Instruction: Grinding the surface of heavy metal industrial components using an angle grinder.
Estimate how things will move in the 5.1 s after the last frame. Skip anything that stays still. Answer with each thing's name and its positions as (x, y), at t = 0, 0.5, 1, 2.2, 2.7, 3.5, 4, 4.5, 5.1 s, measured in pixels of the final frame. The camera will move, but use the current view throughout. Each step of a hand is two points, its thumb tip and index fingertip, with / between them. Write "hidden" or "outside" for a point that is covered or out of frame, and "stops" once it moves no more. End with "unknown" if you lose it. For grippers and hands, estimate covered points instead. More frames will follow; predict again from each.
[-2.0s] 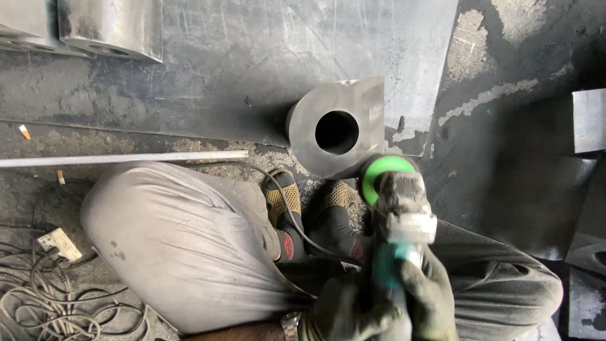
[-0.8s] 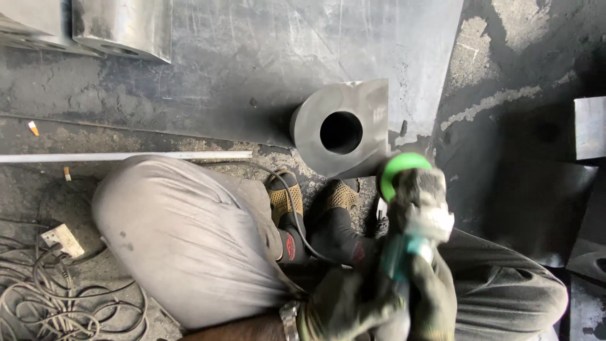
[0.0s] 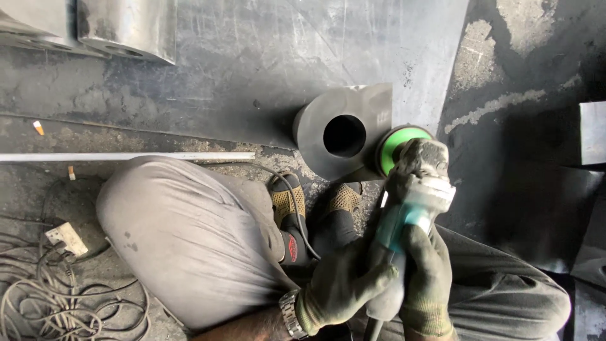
angle grinder with green disc: (413, 212) (415, 250) (395, 214) (396, 234) (388, 237) (390, 240) (465, 246) (404, 244) (397, 241)
left hand: (392, 278)/(387, 262) (390, 284)/(389, 262) (385, 287)/(383, 268) outside/(395, 316) unknown
right hand: (416, 238)/(401, 216) (418, 279)/(406, 249) (400, 244)/(390, 220) (401, 257)/(392, 233) (398, 263)/(393, 236) (398, 264)/(392, 236) (465, 263)/(449, 243) (403, 260)/(397, 244) (392, 256)/(387, 242)

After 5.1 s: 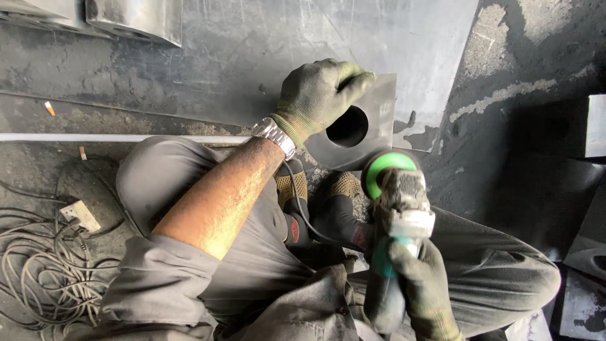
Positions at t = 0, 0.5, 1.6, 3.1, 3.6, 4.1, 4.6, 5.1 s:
angle grinder with green disc: (401, 235) (401, 240) (395, 226) (414, 233) (418, 232) (437, 228) (429, 229) (400, 228)
right hand: (396, 250)/(391, 234) (395, 255)/(392, 237) (392, 243)/(391, 225) (403, 251)/(403, 231) (407, 248)/(405, 230) (430, 251)/(428, 233) (422, 244)/(417, 227) (397, 244)/(397, 224)

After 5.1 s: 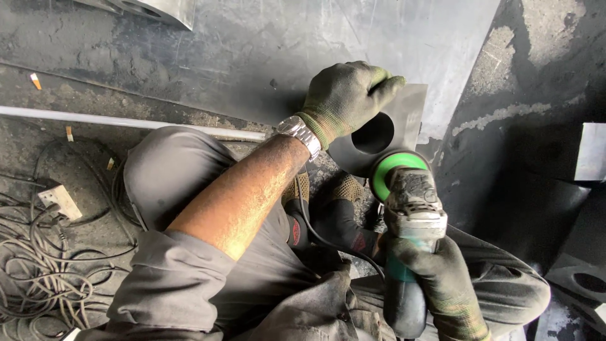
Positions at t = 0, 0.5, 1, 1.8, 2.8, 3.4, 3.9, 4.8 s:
angle grinder with green disc: (411, 237) (407, 243) (426, 243) (407, 240) (435, 221) (423, 206) (435, 245) (393, 236)
left hand: (402, 85)/(386, 87) (403, 82)/(388, 86) (403, 81)/(384, 87) (401, 81)/(385, 86) (401, 77)/(388, 83) stops
right hand: (408, 253)/(406, 233) (409, 268)/(403, 243) (422, 264)/(414, 243) (409, 262)/(401, 241) (435, 241)/(428, 222) (418, 221)/(410, 207) (428, 258)/(423, 237) (398, 260)/(390, 235)

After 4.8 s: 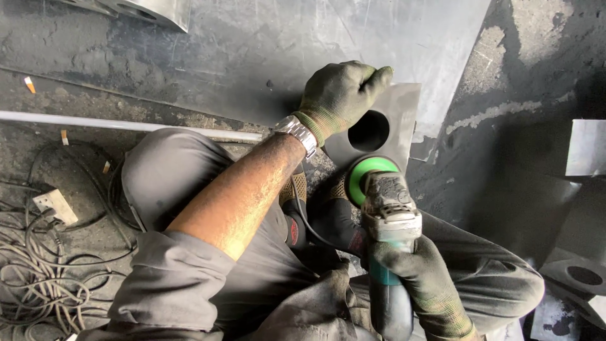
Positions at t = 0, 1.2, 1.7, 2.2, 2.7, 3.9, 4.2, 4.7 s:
angle grinder with green disc: (390, 239) (403, 242) (385, 220) (456, 290) (465, 326) (415, 248) (406, 216) (325, 128)
rounded metal block with bore hole: (369, 129) (369, 129) (369, 129) (383, 144) (371, 140) (364, 109) (371, 118) (384, 115)
left hand: (392, 76)/(375, 91) (391, 75)/(379, 89) (367, 38)/(364, 77) (416, 153)/(409, 92) (393, 196)/(365, 151) (310, 64)/(303, 65) (313, 72)/(307, 80) (311, 143)/(311, 141)
right hand: (395, 262)/(387, 238) (399, 264)/(396, 244) (378, 237)/(373, 220) (467, 299)/(450, 271) (487, 332)/(469, 298) (431, 244)/(405, 230) (414, 213)/(393, 200) (317, 122)/(317, 114)

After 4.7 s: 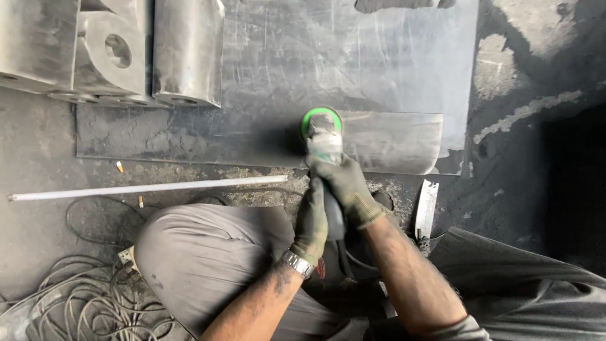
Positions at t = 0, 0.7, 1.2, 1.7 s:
angle grinder with green disc: (326, 166) (305, 157) (393, 162) (394, 160)
left hand: (316, 181)/(322, 180) (300, 169)/(303, 172) (387, 168)/(385, 184) (388, 175)/(387, 180)
right hand: (313, 163)/(315, 157) (289, 146)/(294, 149) (387, 147)/(381, 154) (388, 154)/(383, 158)

